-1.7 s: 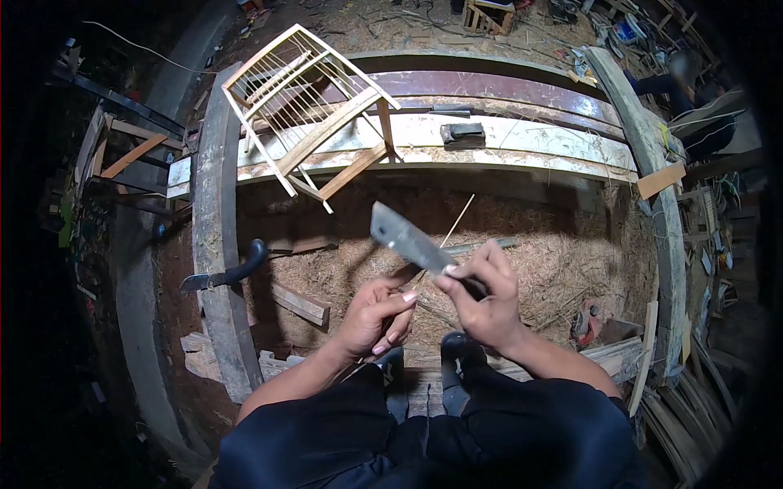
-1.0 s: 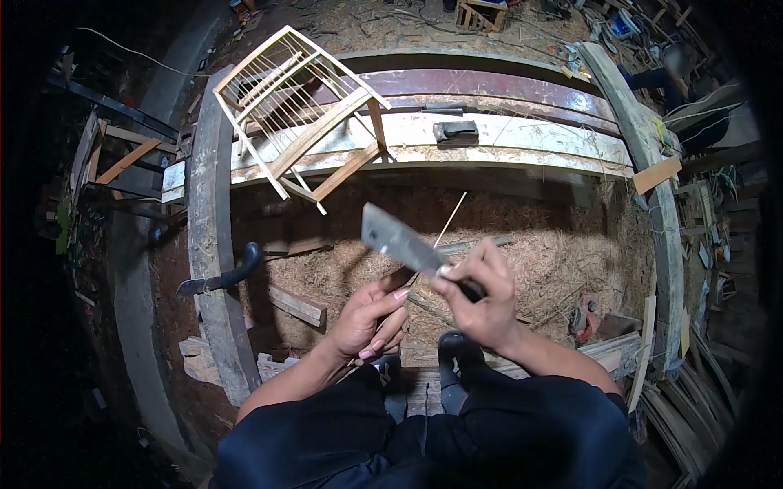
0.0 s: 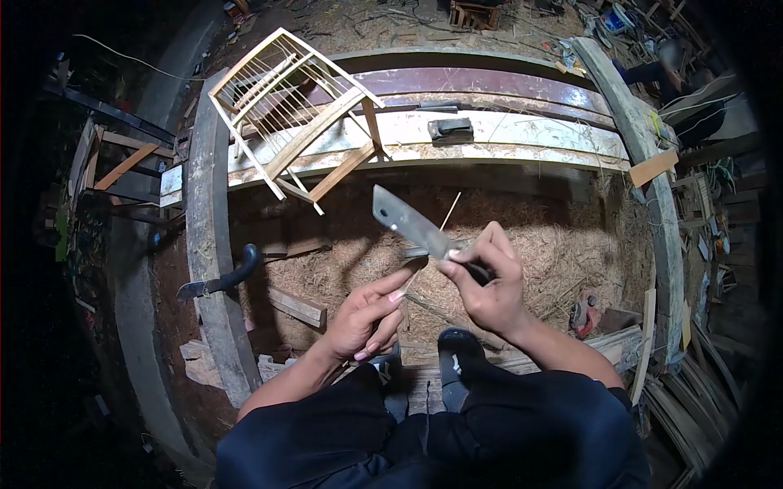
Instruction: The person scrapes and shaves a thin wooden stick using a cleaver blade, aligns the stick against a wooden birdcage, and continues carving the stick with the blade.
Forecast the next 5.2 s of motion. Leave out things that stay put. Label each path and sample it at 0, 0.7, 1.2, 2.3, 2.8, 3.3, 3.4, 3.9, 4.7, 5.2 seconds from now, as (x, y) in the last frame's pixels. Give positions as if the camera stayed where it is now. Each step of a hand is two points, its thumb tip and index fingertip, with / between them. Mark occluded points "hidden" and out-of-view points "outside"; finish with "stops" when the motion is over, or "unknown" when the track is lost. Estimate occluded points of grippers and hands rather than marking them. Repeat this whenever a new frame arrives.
steel cleaver with dark handle: (431, 237) (520, 207) (519, 206) (407, 282) (408, 282) (405, 272) (410, 261) (405, 273) (418, 248) (466, 197)
thin wooden stick: (423, 257) (435, 258) (439, 268) (421, 267) (424, 267) (418, 265) stops
left hand: (397, 295)/(421, 275) (401, 298)/(422, 270) (412, 296)/(429, 275) (390, 293)/(404, 296) (392, 294)/(405, 290) (397, 297)/(406, 281) (397, 297)/(409, 278) (397, 293)/(409, 289) (395, 286)/(410, 288) (395, 287)/(414, 266)
right hand: (441, 273)/(457, 264) (480, 212)/(480, 209) (471, 216)/(473, 215) (417, 312)/(436, 290) (418, 309)/(438, 289) (417, 302)/(438, 286) (417, 304)/(439, 288) (416, 303)/(437, 286) (427, 281)/(447, 269) (464, 226)/(481, 227)

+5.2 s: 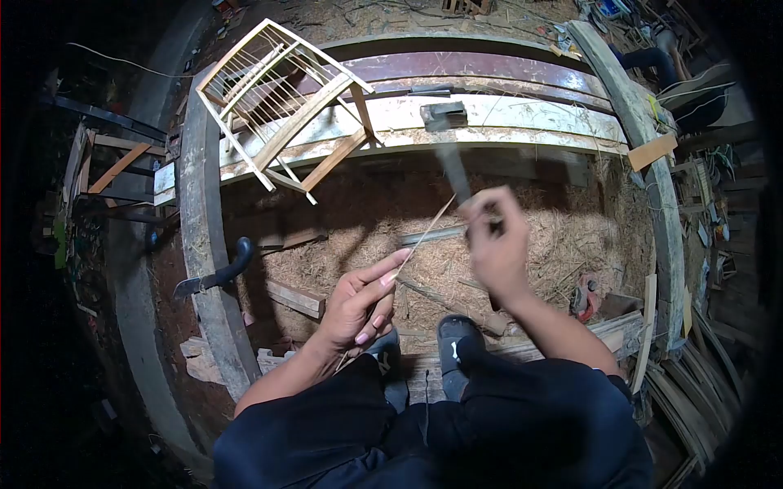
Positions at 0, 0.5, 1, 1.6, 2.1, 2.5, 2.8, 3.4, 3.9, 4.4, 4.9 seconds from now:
steel cleaver with dark handle: (459, 181) (501, 199) (540, 199) (512, 214) (444, 234) (439, 215) (373, 206) (295, 182) (265, 126) (256, 131) (261, 133)
thin wooden stick: (410, 253) (428, 258) (409, 228) (380, 227) (310, 231) (305, 201) (259, 189) (239, 168) (237, 135) stops
left hand: (388, 276)/(407, 253) (397, 285)/(418, 267) (327, 245)/(332, 234) (284, 221)/(297, 210) (238, 217)/(241, 194) (220, 168)/(226, 148) (177, 145)/(191, 132) (206, 128)/(209, 117) (213, 98)/(214, 99) stops
right hand: (458, 210)/(475, 212) (464, 205)/(461, 211) (509, 196)/(508, 191) (475, 221)/(472, 218) (414, 250)/(412, 248) (406, 236)/(405, 238) (338, 233)/(360, 233) (276, 201)/(285, 204) (259, 151)/(262, 146) (254, 150)/(257, 146) (263, 151)/(266, 143)

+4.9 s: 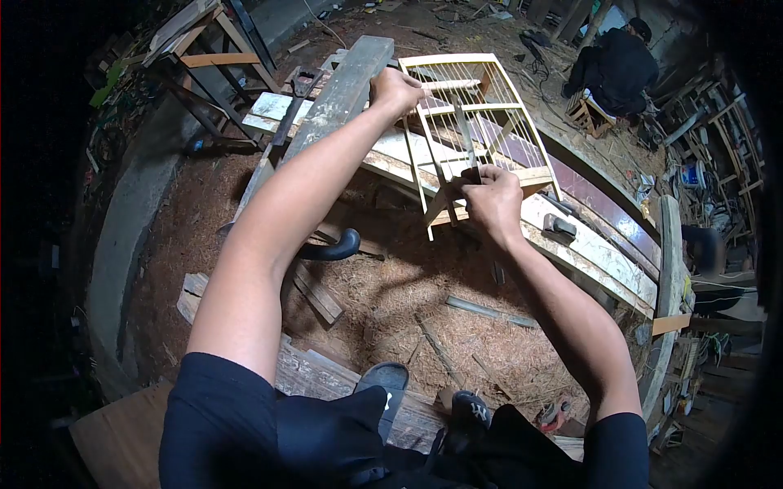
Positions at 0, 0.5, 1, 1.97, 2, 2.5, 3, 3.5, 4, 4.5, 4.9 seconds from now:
steel cleaver with dark handle: (473, 169) (487, 171) (576, 203) (676, 262) (674, 262) (671, 285) (590, 317) (541, 347) (525, 357) (530, 346) (528, 346)
thin wooden stick: (440, 144) (453, 142) (497, 145) (625, 241) (626, 240) (637, 254) (616, 266) (582, 289) (571, 296) (565, 293) (562, 296)
left hand: (431, 95)/(420, 91) (426, 89)/(423, 94) (445, 86)/(448, 83) (586, 261)/(586, 245) (587, 263)/(587, 247) (592, 268)/(595, 255) (554, 309)/(561, 304) (530, 349)/(534, 321) (522, 343)/(514, 331) (505, 348)/(508, 344) (505, 346)/(507, 348)
right hand: (468, 187)/(468, 179) (478, 195)/(474, 183) (556, 187)/(552, 184) (677, 235)/(664, 226) (678, 235)/(662, 227) (694, 283)/(674, 269) (584, 341)/(600, 331) (539, 371)/(564, 357) (521, 379)/(545, 370) (525, 366)/(545, 359) (525, 365)/(547, 357)

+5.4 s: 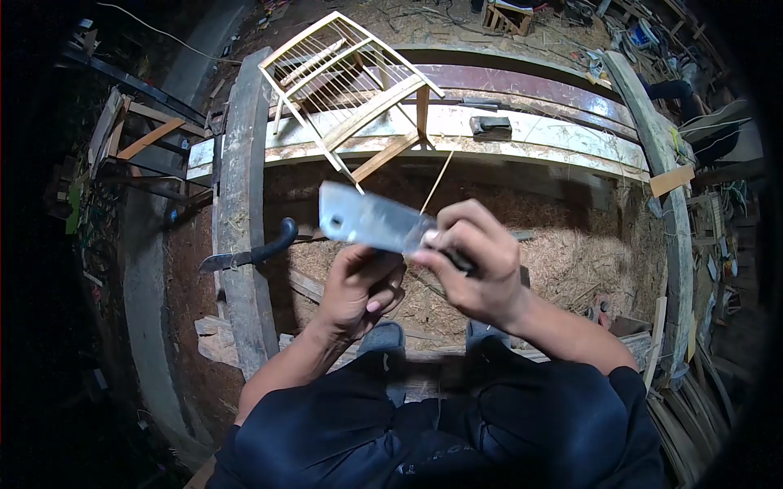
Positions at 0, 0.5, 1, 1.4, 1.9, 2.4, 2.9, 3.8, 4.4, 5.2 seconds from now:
steel cleaver with dark handle: (401, 230) (403, 233) (403, 241) (442, 186) (493, 249) (407, 257) (404, 250) (403, 248) (420, 224) (430, 221)
thin wooden stick: (434, 187) (430, 186) (433, 197) (430, 204) (432, 189) (433, 185) (445, 190) (443, 187) (447, 185) (433, 186)
left hand: (390, 262)/(400, 255) (387, 252)/(399, 248) (397, 257)/(404, 256) (398, 253)/(415, 233) (397, 246)/(410, 222) (372, 234)/(407, 226) (398, 251)/(414, 238) (403, 242)/(411, 235) (408, 247)/(420, 237) (398, 241)/(413, 229)
right hand: (417, 262)/(441, 249) (415, 263)/(440, 253) (422, 257)/(447, 247) (454, 209)/(469, 210) (514, 211)/(479, 225) (433, 286)/(445, 267) (435, 276)/(449, 267) (427, 274)/(444, 267) (445, 249)/(463, 247) (450, 252)/(462, 243)

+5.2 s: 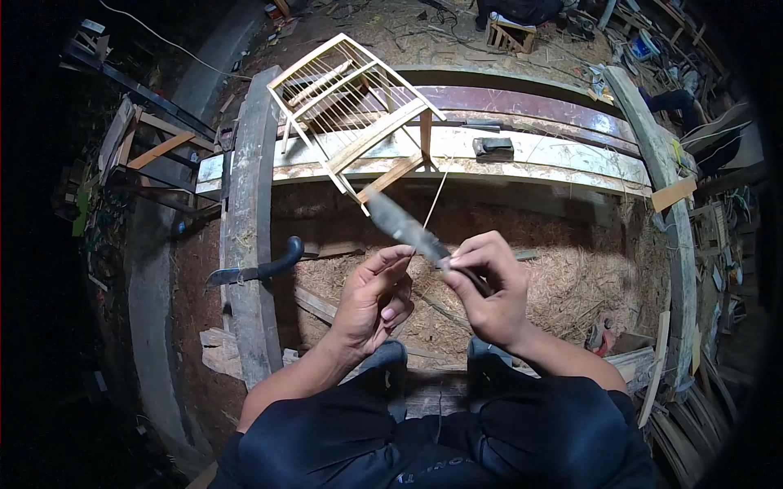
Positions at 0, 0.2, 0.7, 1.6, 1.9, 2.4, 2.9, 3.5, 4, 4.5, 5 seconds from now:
steel cleaver with dark handle: (428, 244) (407, 262) (422, 245) (512, 209) (550, 197) (485, 238) (393, 255) (390, 265) (402, 246) (420, 229) (392, 261)
thin wooden stick: (432, 210) (438, 214) (446, 210) (467, 227) (474, 229) (445, 197) (439, 179) (439, 189) (434, 196) (439, 194) (440, 188)
left hand: (397, 263)/(412, 252) (396, 271)/(415, 268) (405, 272)/(415, 265) (428, 279)/(436, 266) (423, 279)/(432, 267) (404, 253)/(418, 242) (399, 258)/(403, 236) (401, 275)/(403, 262) (396, 275)/(397, 267) (399, 275)/(407, 247) (395, 277)/(402, 245)
right hand: (447, 274)/(459, 266) (430, 291)/(441, 275) (439, 278)/(452, 265) (482, 206)/(479, 208) (523, 183)/(523, 184) (490, 208)/(461, 214) (415, 286)/(426, 267) (416, 289)/(428, 277) (420, 275)/(436, 264) (436, 259)/(453, 251) (417, 289)/(431, 278)

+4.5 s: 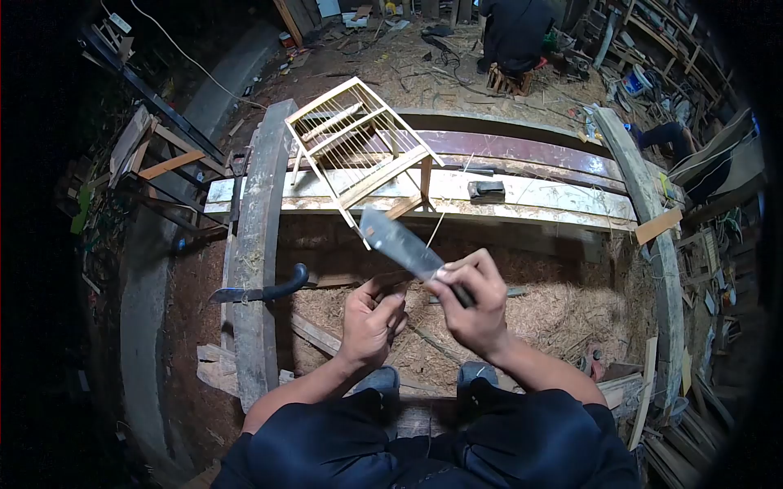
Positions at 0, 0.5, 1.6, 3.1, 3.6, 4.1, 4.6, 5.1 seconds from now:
steel cleaver with dark handle: (420, 259) (395, 284) (402, 283) (407, 271) (396, 285) (415, 262) (398, 281) (485, 226)
right hand: (432, 284)/(446, 278) (415, 308)/(427, 299) (424, 301)/(436, 296) (423, 299)/(436, 289) (422, 300)/(432, 292) (421, 300)/(435, 290) (419, 305)/(433, 294) (491, 233)/(490, 241)

